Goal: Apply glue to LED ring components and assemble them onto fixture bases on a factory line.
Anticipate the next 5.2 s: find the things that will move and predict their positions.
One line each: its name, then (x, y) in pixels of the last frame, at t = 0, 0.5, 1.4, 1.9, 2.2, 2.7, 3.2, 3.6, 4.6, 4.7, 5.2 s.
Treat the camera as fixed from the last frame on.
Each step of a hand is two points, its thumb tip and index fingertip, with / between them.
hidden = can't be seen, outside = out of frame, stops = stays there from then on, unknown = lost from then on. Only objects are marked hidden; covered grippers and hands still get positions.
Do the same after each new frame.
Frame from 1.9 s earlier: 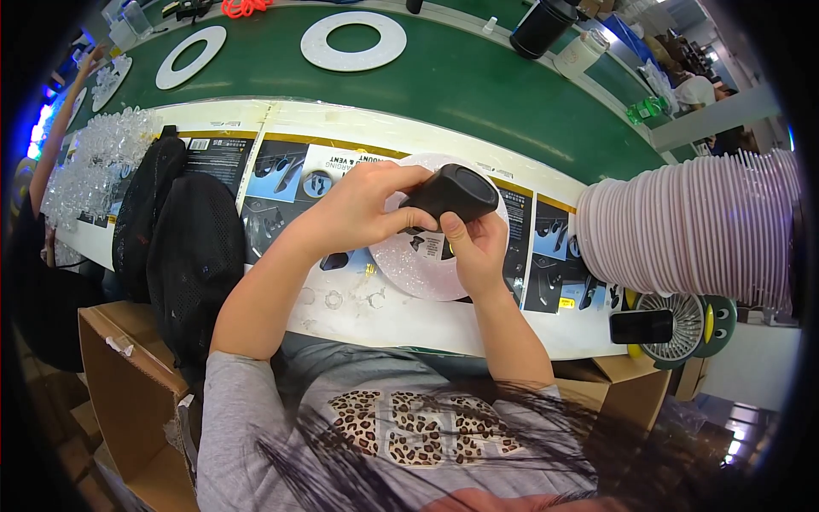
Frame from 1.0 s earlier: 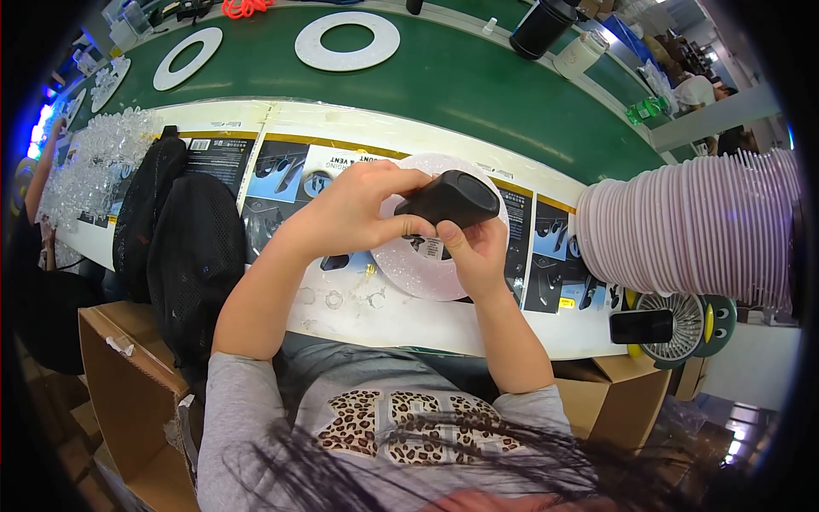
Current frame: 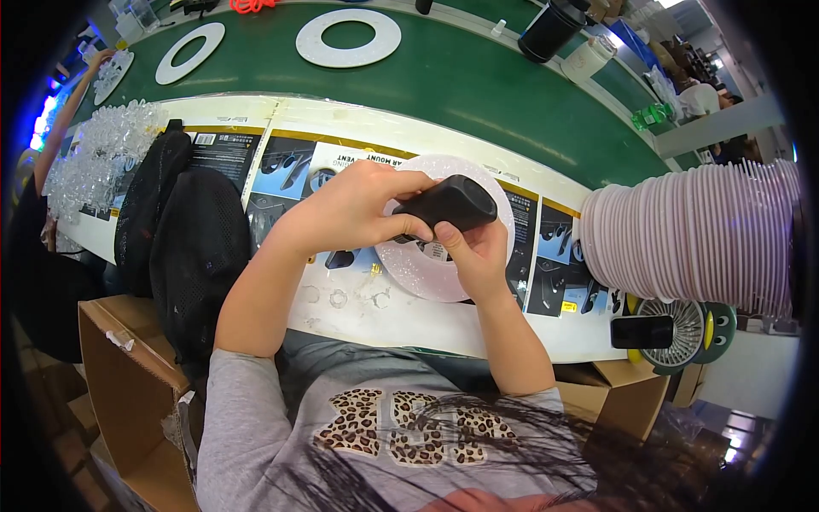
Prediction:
black glue bottle: (450, 206) (448, 207) (455, 204) (450, 204) (450, 204) (450, 204) (458, 201) (519, 178) (484, 205) stops
left hand: (426, 242)/(429, 197) (425, 242)/(426, 198) (435, 239)/(432, 201) (430, 238)/(428, 204) (430, 237)/(430, 203) (431, 238)/(431, 202) (437, 223)/(436, 194) (373, 115)/(385, 127) (403, 152)/(397, 158) stops
right hand: (436, 228)/(441, 192) (434, 228)/(440, 192) (449, 222)/(451, 186) (447, 218)/(447, 185) (446, 218)/(447, 186) (445, 218)/(447, 186) (458, 213)/(454, 183) (539, 175)/(527, 153) (464, 216)/(479, 188) stops

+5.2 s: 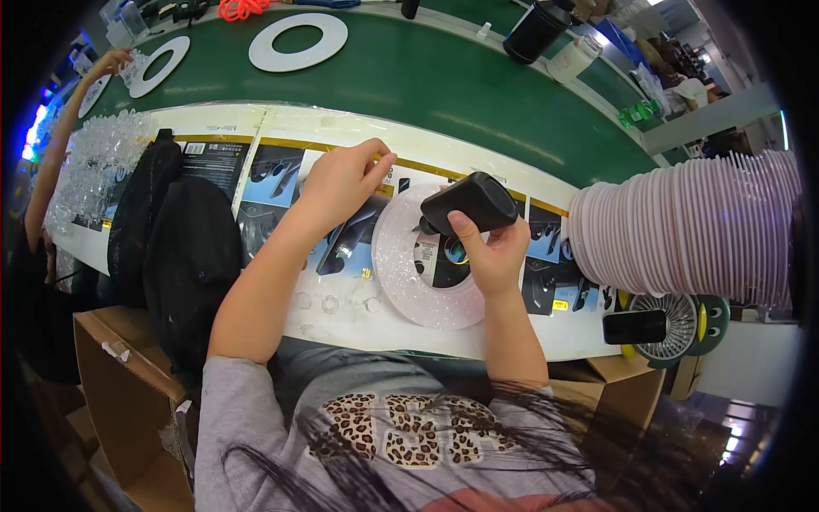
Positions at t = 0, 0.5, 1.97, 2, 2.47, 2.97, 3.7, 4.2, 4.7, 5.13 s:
black glue bottle: (467, 206) (467, 206) (474, 210) (474, 211) (469, 227) (463, 218) (460, 216) (461, 215) (455, 223) (452, 221)
left hand: (390, 161)/(383, 162) (391, 161)/(384, 160) (431, 229)/(435, 196) (431, 230)/(435, 197) (421, 234)/(433, 206) (397, 146)/(408, 163) unknown
right hand: (448, 218)/(461, 191) (448, 218)/(459, 191) (452, 218)/(479, 194) (452, 219)/(478, 197) (449, 236)/(457, 223) (449, 216)/(452, 208) (444, 215)/(446, 208) (448, 214)/(450, 206) (442, 225)/(443, 217) (440, 221)/(440, 217)

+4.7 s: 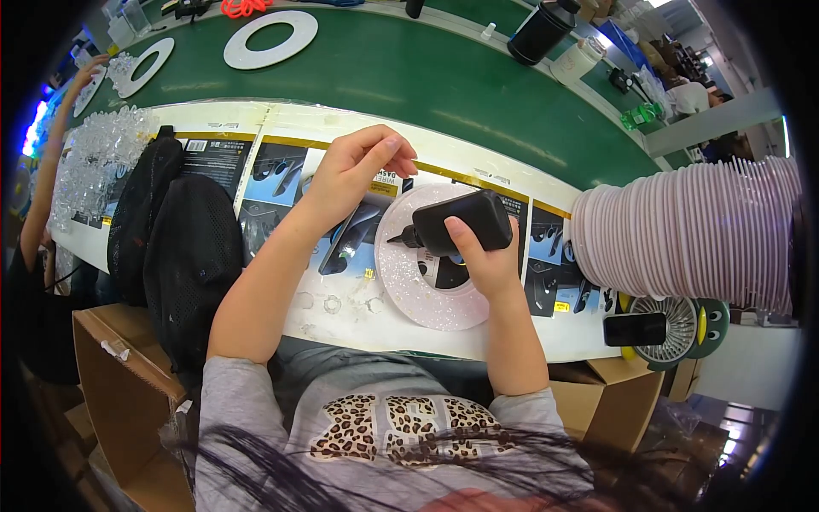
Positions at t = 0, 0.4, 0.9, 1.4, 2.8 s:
black glue bottle: (459, 224) (456, 222) (458, 223) (472, 218) (477, 216)
right hand: (447, 226)/(447, 218) (445, 222)/(444, 218) (445, 221)/(444, 218) (462, 216)/(466, 208) (467, 215)/(469, 213)

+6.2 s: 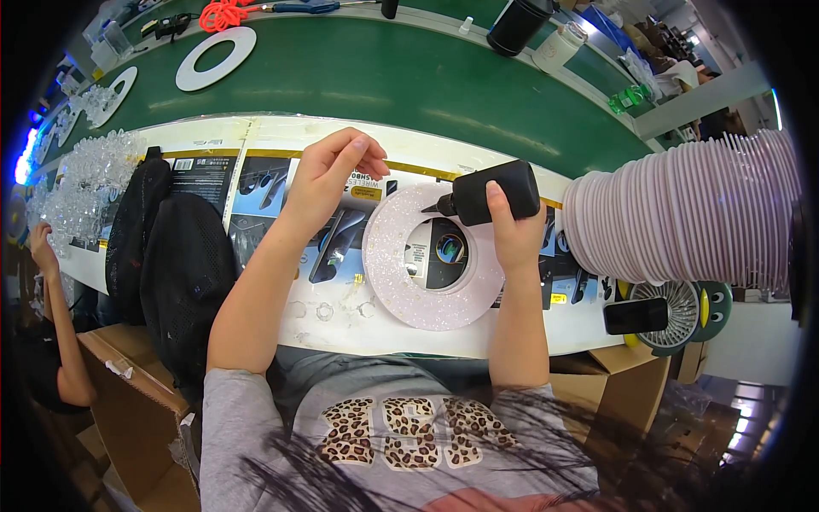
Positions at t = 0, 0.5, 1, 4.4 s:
black glue bottle: hidden (493, 194) (493, 194) (523, 188)

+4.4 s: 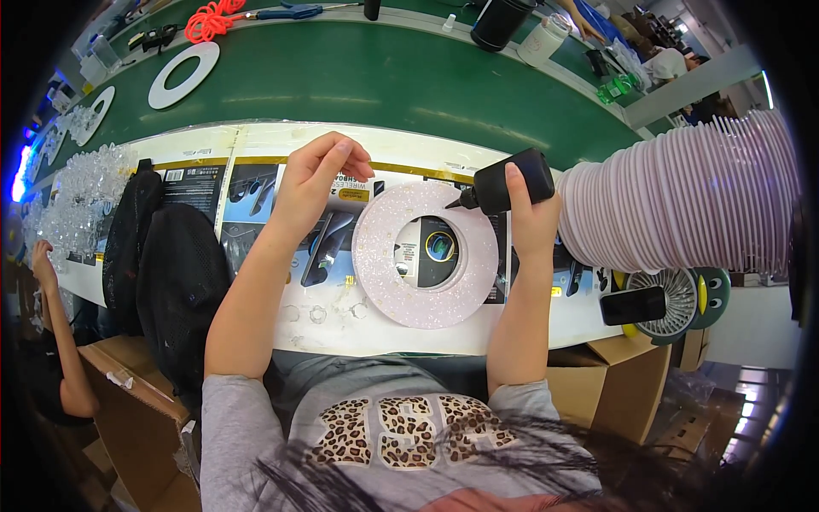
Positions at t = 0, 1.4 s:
black glue bottle: (511, 182) (549, 168)
right hand: (509, 170)/(505, 178) (574, 162)/(546, 169)

